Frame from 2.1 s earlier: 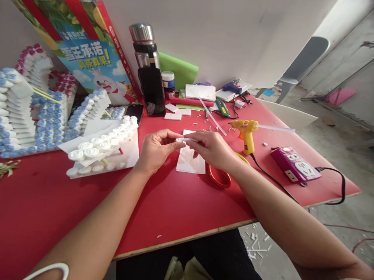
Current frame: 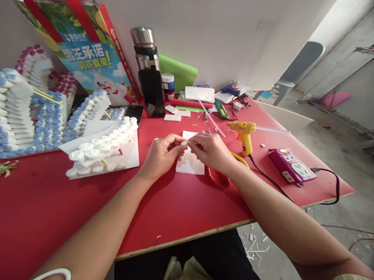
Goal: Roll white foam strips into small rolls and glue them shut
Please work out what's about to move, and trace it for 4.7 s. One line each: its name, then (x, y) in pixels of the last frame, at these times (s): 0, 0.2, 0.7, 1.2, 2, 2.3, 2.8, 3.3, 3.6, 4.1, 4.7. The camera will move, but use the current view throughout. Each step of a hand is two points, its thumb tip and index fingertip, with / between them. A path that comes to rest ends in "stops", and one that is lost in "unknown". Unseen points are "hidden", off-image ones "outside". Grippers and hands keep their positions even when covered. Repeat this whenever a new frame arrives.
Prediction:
left hand: (190, 146)/(188, 145) (191, 148)/(188, 146) (188, 143)/(188, 140) (183, 138)/(183, 145) (188, 143)/(188, 146) (190, 144)/(189, 147) (189, 145)/(188, 148) (193, 149)/(190, 145) (192, 148)/(190, 145) (192, 146)/(190, 144) (185, 143)/(186, 143)
right hand: (190, 144)/(190, 151) (192, 146)/(189, 153) (188, 140)/(192, 150) (191, 132)/(188, 139) (192, 146)/(187, 143) (192, 144)/(191, 143) (191, 143)/(190, 142) (187, 136)/(193, 146) (186, 145)/(192, 146) (188, 144)/(191, 149) (208, 122)/(212, 134)

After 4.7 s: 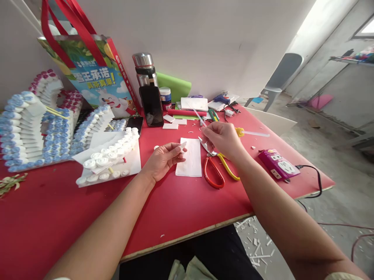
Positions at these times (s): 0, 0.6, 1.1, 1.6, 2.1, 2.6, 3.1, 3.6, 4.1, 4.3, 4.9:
small white foam strip roll: (182, 147) (179, 148) (174, 146) (169, 143) stops
yellow hot glue gun: (239, 132) (239, 132) (239, 131) (204, 135) (197, 141) (197, 143) (197, 142) (200, 141) (198, 143) (199, 142) (203, 140)
left hand: (182, 148)/(184, 149) (180, 147)/(178, 150) (175, 145)/(175, 146) (165, 142)/(167, 143) stops
right hand: (201, 130)/(206, 139) (234, 147)/(239, 144) (230, 138)/(231, 140) (195, 140)/(198, 151) (190, 148)/(194, 159) (189, 151)/(195, 161) (190, 150)/(197, 160) (192, 149)/(198, 159) (190, 150)/(199, 162) (190, 149)/(199, 160) (193, 147)/(199, 159)

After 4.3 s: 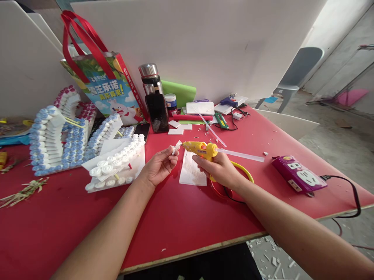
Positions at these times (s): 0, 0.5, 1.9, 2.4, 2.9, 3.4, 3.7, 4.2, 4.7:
left hand: (172, 148)/(171, 150) (172, 148)/(172, 151) (177, 149)/(176, 152) stops

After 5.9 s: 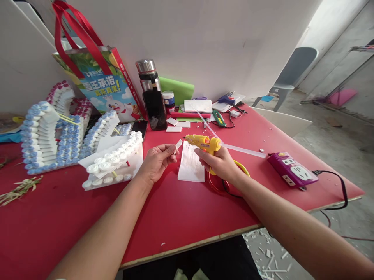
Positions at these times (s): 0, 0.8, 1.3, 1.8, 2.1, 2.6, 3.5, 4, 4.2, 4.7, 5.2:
small white foam strip roll: (177, 146) (176, 146) (177, 146) (183, 156) (185, 157) (182, 149) (180, 149) (180, 149) (180, 150) (183, 152) (179, 152)
yellow hot glue gun: (205, 144) (239, 141) stops
left hand: (178, 147)/(176, 151) (175, 147)/(175, 150) (178, 149)/(174, 149) (190, 161)/(186, 156) (191, 161)/(186, 156) (182, 151)/(181, 153) (181, 148)/(180, 153) (185, 152)/(180, 151) (186, 152)/(180, 152) (189, 155)/(184, 153) (188, 154)/(181, 153)
right hand: (198, 150)/(205, 162) (232, 144)/(245, 156) (236, 143)/(249, 155) (249, 168)/(251, 159) (207, 149)/(197, 145) (191, 153)/(184, 151) (189, 155)/(176, 147) (191, 154)/(179, 150) (190, 155)/(179, 151) (193, 152)/(185, 151) (192, 155)/(180, 153)

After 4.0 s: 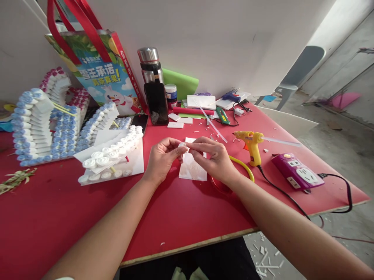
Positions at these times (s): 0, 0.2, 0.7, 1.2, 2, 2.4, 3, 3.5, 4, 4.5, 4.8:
small white foam strip roll: (182, 145) (182, 146) (185, 149) (182, 148) (184, 152) (183, 152) (184, 153) (185, 154) (189, 155) (187, 147) (187, 149)
left hand: (188, 149)/(183, 148) (189, 149)/(182, 149) (192, 152)/(187, 150) (191, 151)/(183, 150) (193, 155)/(186, 155) (189, 155)/(184, 155) (189, 153)/(184, 157) (189, 156)/(188, 156) (192, 155)/(195, 154) (187, 148)/(186, 151) (187, 149)/(185, 151)
right hand: (194, 152)/(182, 147) (193, 152)/(182, 147) (196, 150)/(187, 148) (195, 153)/(183, 150) (197, 155)/(188, 155) (193, 156)/(187, 155) (194, 159)/(186, 158) (190, 155)/(189, 161) (191, 152)/(195, 161) (193, 148)/(187, 147) (192, 151)/(185, 149)

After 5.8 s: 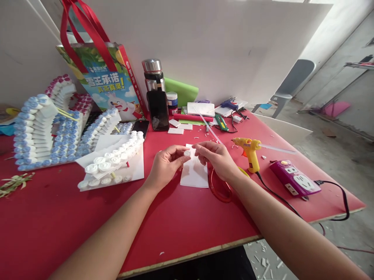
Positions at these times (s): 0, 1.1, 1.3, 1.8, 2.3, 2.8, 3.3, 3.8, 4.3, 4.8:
left hand: (191, 156)/(190, 151) (193, 157)/(194, 153) (191, 156)/(192, 153) (191, 157)/(193, 152) (190, 157)/(192, 154) (191, 158)/(191, 154) (191, 155)/(193, 154) (188, 151)/(189, 154) (189, 152)/(188, 152) (184, 150)/(187, 147)
right hand: (197, 147)/(194, 151) (191, 153)/(191, 156) (194, 148)/(193, 156) (192, 154)/(191, 155) (194, 157)/(191, 157) (194, 156)/(192, 157) (194, 152)/(193, 156) (192, 156)/(182, 151) (202, 149)/(195, 143) (223, 176)/(225, 166)

